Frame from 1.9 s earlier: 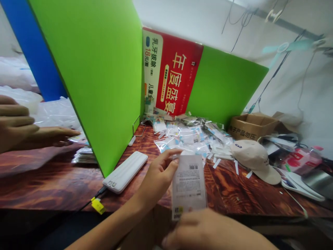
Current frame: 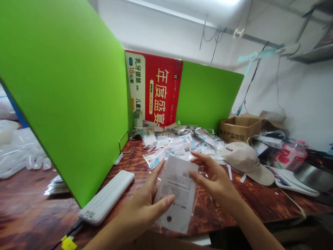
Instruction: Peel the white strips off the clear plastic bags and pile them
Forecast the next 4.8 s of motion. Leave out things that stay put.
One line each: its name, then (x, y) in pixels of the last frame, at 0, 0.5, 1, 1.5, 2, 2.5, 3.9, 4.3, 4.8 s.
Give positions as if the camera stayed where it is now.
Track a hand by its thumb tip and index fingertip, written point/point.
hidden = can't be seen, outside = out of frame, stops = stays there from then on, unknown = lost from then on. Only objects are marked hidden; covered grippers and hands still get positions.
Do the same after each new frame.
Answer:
clear plastic bag with printed card: (176, 194) (196, 222) hidden hidden hidden hidden hidden hidden hidden
clear plastic bag with printed card: hidden hidden hidden hidden hidden hidden (172, 170) (169, 187) (172, 193)
white peel-off strip: hidden hidden hidden hidden hidden hidden (181, 182) (179, 188) (185, 197)
left hand: (177, 194)/(164, 162) (182, 212)/(179, 178) (170, 174)/(174, 178) (173, 182)/(175, 187) (173, 183)/(174, 191) (169, 181)/(174, 188) unknown
right hand: (191, 173)/(188, 155) (188, 184)/(179, 172) (233, 148)/(206, 148) (186, 184)/(186, 173) (177, 177)/(175, 171) (155, 164)/(158, 159) (177, 163)/(171, 164) (190, 195)/(176, 193) (180, 213)/(164, 195)

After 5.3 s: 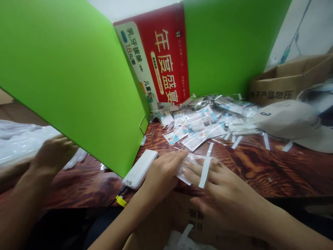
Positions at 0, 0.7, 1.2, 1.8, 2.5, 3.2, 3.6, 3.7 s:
clear plastic bag with printed card: (193, 170) (195, 173) (206, 204) (196, 212) (198, 188) (197, 182) (200, 186) (200, 186)
white peel-off strip: (205, 172) (212, 174) hidden hidden (228, 141) hidden hidden hidden
left hand: (178, 168)/(189, 154) (185, 173)/(195, 161) (177, 162)/(197, 158) (199, 178)/(199, 184) (189, 160)/(194, 158) (188, 156)/(190, 156) stops
right hand: (194, 194)/(180, 174) (195, 182)/(178, 176) (218, 162)/(208, 158) (198, 167)/(192, 168) (242, 133)/(242, 138) (205, 197)/(215, 209) (210, 160)/(207, 161) (211, 161)/(208, 158)

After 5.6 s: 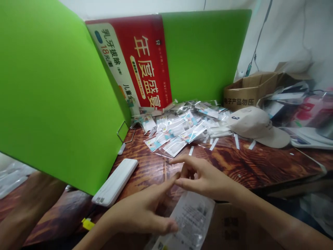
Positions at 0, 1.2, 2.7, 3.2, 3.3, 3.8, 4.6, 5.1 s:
clear plastic bag with printed card: hidden (181, 139) (156, 166) (164, 174) (164, 175) (166, 178) (169, 201) (169, 217)
white peel-off strip: hidden hidden (170, 177) (179, 191) (179, 190) (181, 191) (179, 153) (200, 146)
right hand: (176, 183)/(169, 166) (191, 134)/(186, 134) (170, 189)/(154, 176) (164, 192)/(150, 187) (162, 191)/(149, 186) (164, 190)/(154, 187) (180, 170)/(171, 171) (174, 169)/(171, 173)

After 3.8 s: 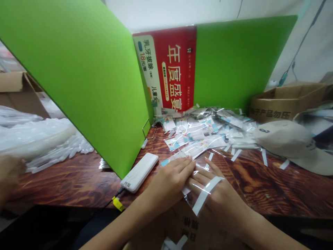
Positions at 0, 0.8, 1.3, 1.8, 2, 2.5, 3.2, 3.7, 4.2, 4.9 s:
clear plastic bag with printed card: (191, 177) (200, 198) (193, 216) (200, 202) (195, 196) (195, 193) (205, 205) (208, 205) (206, 191) (209, 204)
white peel-off strip: (206, 194) (210, 155) (229, 153) (244, 151) (228, 172) hidden hidden hidden hidden hidden
left hand: (185, 176)/(197, 165) (194, 173)/(200, 161) (199, 184)/(207, 179) (193, 168)/(196, 164) (189, 163)/(191, 162) (190, 161)/(190, 163) (191, 171)/(195, 166) (188, 175)/(193, 173) (192, 169)/(189, 152) (199, 210)/(212, 192)
right hand: (190, 187)/(180, 183) (211, 172)/(202, 170) (199, 170)/(195, 174) (251, 143)/(248, 149) (234, 159)/(230, 167) (205, 175)/(212, 185) (222, 178)/(215, 169) (225, 173)/(217, 171) (232, 174)/(219, 160) (206, 177)/(196, 160)

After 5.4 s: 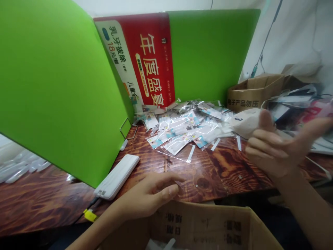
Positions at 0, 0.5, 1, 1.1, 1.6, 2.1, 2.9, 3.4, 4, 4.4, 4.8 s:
clear plastic bag with printed card: (208, 135) (208, 136) (200, 135) (196, 135) (163, 157) (166, 162) (174, 172) (179, 196) (177, 222) (180, 193) (178, 183)
white peel-off strip: hidden hidden hidden hidden hidden (175, 164) (182, 171) (195, 160) (208, 149) (215, 143) hidden
left hand: (178, 188)/(187, 183) (173, 185)/(180, 181) (171, 181)/(178, 178) (171, 176)/(177, 171) (172, 169)/(164, 142) (154, 171)/(167, 149) (166, 179)/(178, 157) (173, 173)/(182, 158) (180, 185)/(186, 183) (170, 166)/(176, 159) (166, 158)/(168, 155)
right hand: (302, 113)/(239, 118) (217, 127)/(218, 126) (214, 124)/(212, 125) (211, 127)/(207, 125) (181, 165)/(167, 146) (183, 185)/(161, 174) (175, 181)/(161, 178) (179, 173)/(170, 174) (178, 170)/(177, 176) (225, 131)/(224, 135) (177, 249)/outside

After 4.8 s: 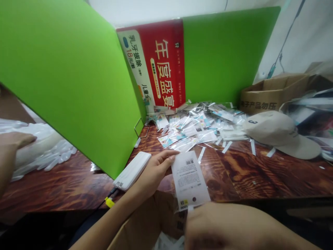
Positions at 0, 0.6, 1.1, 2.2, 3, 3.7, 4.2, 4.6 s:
clear plastic bag with printed card: (189, 181) (191, 191) (196, 199) (189, 171) (202, 208) hidden hidden hidden
clear plastic bag with printed card: hidden hidden hidden (237, 139) (237, 139) (237, 139) (225, 137) (175, 157)
left hand: (178, 156)/(180, 154) (180, 161)/(185, 156) (175, 167)/(182, 164) (186, 168)/(175, 145) unknown
right hand: (191, 239)/outside (199, 161)/(196, 164) (216, 171)/(203, 164) (214, 161)/(206, 145) (197, 171)/(190, 167) (256, 132)/(253, 136) (239, 129)/(236, 133) (217, 153)/(197, 145)

